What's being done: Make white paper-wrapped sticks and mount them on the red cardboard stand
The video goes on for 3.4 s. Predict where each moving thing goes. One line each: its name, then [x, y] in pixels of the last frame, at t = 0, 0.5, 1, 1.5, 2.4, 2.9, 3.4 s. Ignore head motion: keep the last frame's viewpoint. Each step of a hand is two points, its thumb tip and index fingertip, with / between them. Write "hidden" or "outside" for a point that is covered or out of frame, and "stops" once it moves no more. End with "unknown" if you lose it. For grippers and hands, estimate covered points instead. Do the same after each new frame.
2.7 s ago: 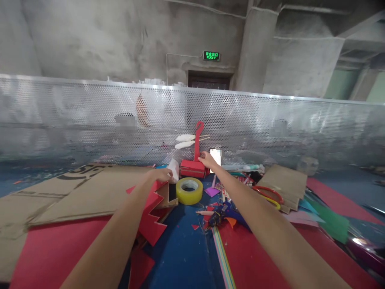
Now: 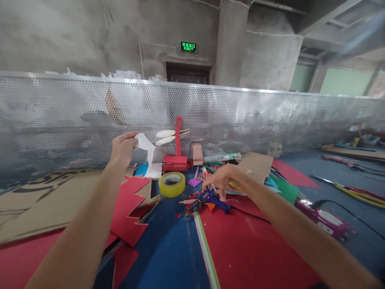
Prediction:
pale pink pencil: [187, 201] [187, 201] [187, 201] [189, 207] [190, 209] stops
left hand: [139, 141]/[140, 134] [143, 140]/[144, 134] [144, 141]/[146, 135] [148, 141]/[147, 135] [147, 141]/[148, 135] [148, 143]/[151, 138] [149, 144]/[152, 138]

